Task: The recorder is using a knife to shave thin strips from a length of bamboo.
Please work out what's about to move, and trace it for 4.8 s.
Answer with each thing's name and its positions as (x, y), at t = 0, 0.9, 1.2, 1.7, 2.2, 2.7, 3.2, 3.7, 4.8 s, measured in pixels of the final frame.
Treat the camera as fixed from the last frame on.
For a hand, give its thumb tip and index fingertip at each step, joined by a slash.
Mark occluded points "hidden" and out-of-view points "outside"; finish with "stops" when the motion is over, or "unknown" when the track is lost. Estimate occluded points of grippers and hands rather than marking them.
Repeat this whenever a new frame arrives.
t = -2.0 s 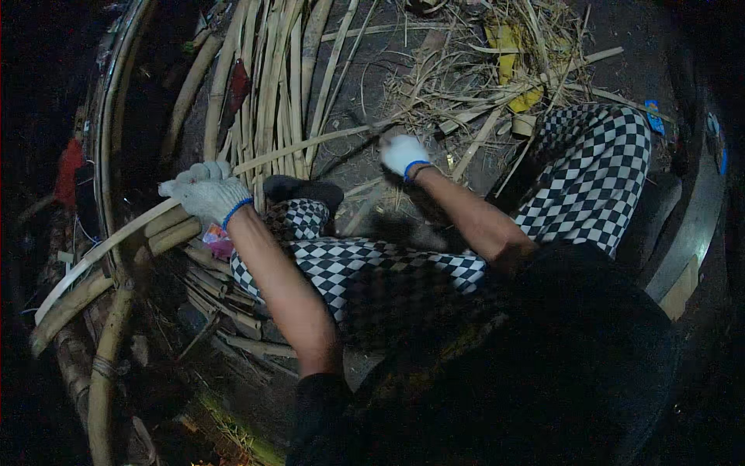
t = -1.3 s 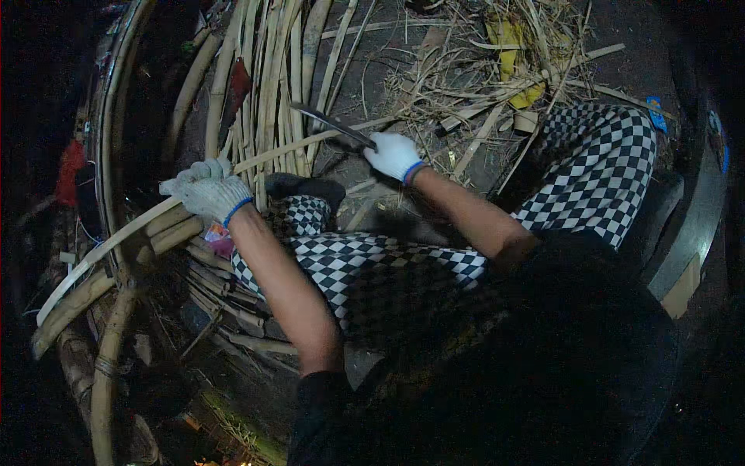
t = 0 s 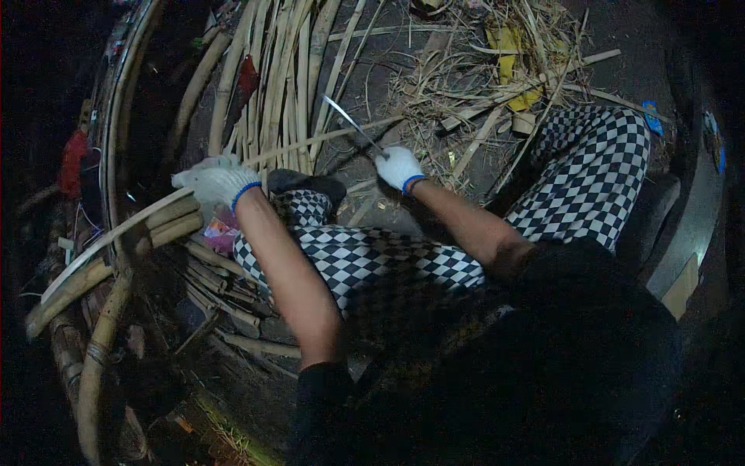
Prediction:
long flat bamboo strip: (244, 164) (240, 157) (217, 119) (196, 96) (207, 91) (211, 76) (224, 71) (232, 59) (234, 73)
long-bladed knife: (357, 127) (388, 138) (414, 130) (421, 72) (411, 122) (413, 117) (408, 112) (376, 91) (367, 103)
left hand: (174, 172)/(197, 156) (178, 164)/(203, 160) (256, 101)/(262, 105) (221, 99)/(223, 89) (211, 99)/(217, 88) (230, 89)/(224, 79) (214, 91)/(212, 74) (258, 79)/(245, 51) (236, 70)/(234, 55)
right hand: (372, 155)/(379, 159) (407, 164)/(416, 168) (439, 143)/(451, 141) (427, 133)/(444, 106) (411, 171)/(428, 156) (419, 162)/(438, 153) (420, 159)/(433, 155) (393, 147)/(400, 143) (387, 157)/(394, 158)

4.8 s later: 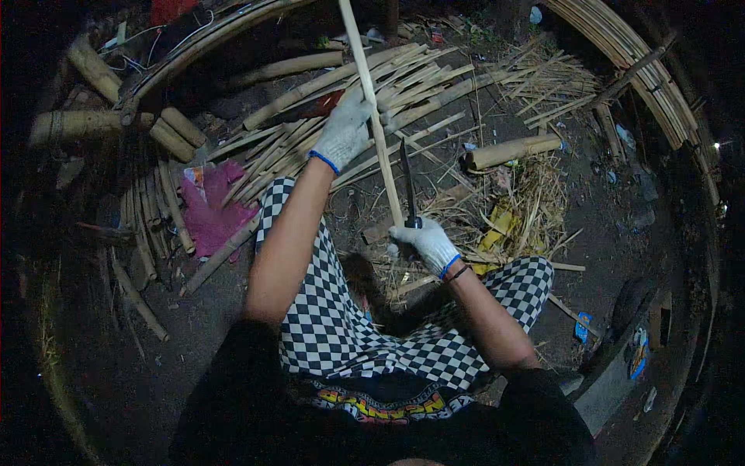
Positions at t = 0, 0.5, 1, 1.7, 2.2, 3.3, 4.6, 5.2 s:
long flat bamboo strip: (370, 103) (345, 100) (342, 95) (344, 85) (347, 74) (353, 63) outside (363, 197)
long-bladed knife: (409, 190) (416, 192) (419, 191) (407, 193) (409, 193) (396, 211) (442, 192) (485, 140)
left hand: (374, 103)/(379, 93) (342, 92)/(342, 74) (343, 89)/(341, 79) (351, 91)/(352, 85) (365, 95)/(363, 91) (354, 91)/(371, 91) (369, 32)/(369, 29) (338, 261)/(331, 255)
right hand: (393, 230)/(395, 235) (401, 226)/(403, 229) (404, 220)/(409, 228) (402, 227)/(407, 234) (404, 227)/(414, 229) (394, 241)/(402, 241) (427, 204)/(433, 204) (460, 181)/(456, 183)

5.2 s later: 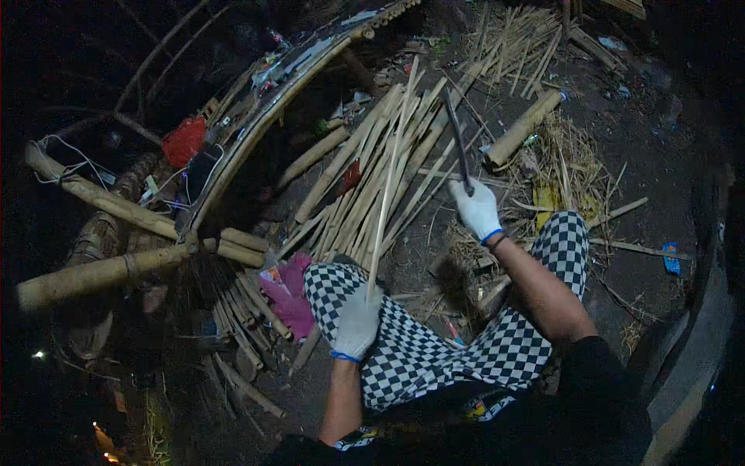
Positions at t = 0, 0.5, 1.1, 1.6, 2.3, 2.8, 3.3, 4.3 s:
long flat bamboo strip: (380, 239) (389, 255) (395, 247) (405, 273) (390, 256) (392, 245) (388, 248) (396, 281)
long-bladed knife: (458, 140) (369, 231) (357, 267) (404, 183) (357, 287) (360, 282) (364, 263) (402, 187)
left hand: (377, 296)/(374, 294) (391, 276)/(387, 283) (394, 285)/(392, 286) (400, 309)/(397, 311) (387, 296)/(386, 293) (386, 292)/(387, 290) (382, 305)/(382, 312) (377, 354)/(378, 348)
right hand: (456, 186)/(459, 189) (419, 254)/(420, 242) (414, 272)/(414, 259) (440, 214)/(445, 210) (411, 284)/(411, 270) (419, 269)/(415, 254) (424, 258)/(422, 248) (442, 220)/(445, 214)

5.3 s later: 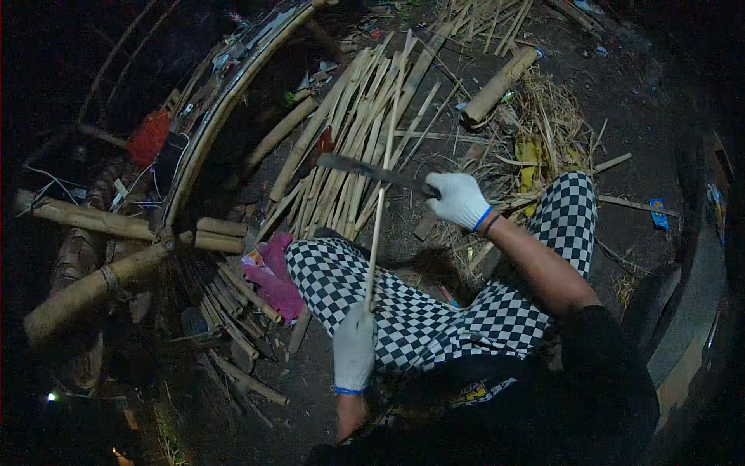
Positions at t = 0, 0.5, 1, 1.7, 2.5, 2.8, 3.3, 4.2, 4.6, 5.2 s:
long flat bamboo strip: (375, 242) (369, 234) (372, 231) (389, 271) (376, 248) (405, 267) (386, 261) (396, 255) (382, 243) (367, 239)
long-bladed knife: (376, 174) (342, 263) (343, 286) (408, 122) (361, 202) (422, 115) (385, 147) (458, 107) (369, 205) (356, 214)
left hand: (368, 317)/(369, 310) (368, 291)/(376, 296) (372, 291)/(382, 306) (378, 333)/(377, 338) (377, 337)/(375, 340) (385, 362)/(387, 362) (382, 352)/(382, 356) (385, 378)/(384, 370) (381, 333)/(384, 335) (373, 337)/(377, 347)
right hand: (431, 198)/(435, 187) (404, 257)/(403, 245) (406, 261)/(394, 246) (441, 169)/(442, 159) (422, 205)/(424, 195) (444, 155)/(448, 150) (428, 180)/(433, 175) (452, 143)/(461, 148) (427, 207)/(424, 196) (417, 219)/(407, 206)

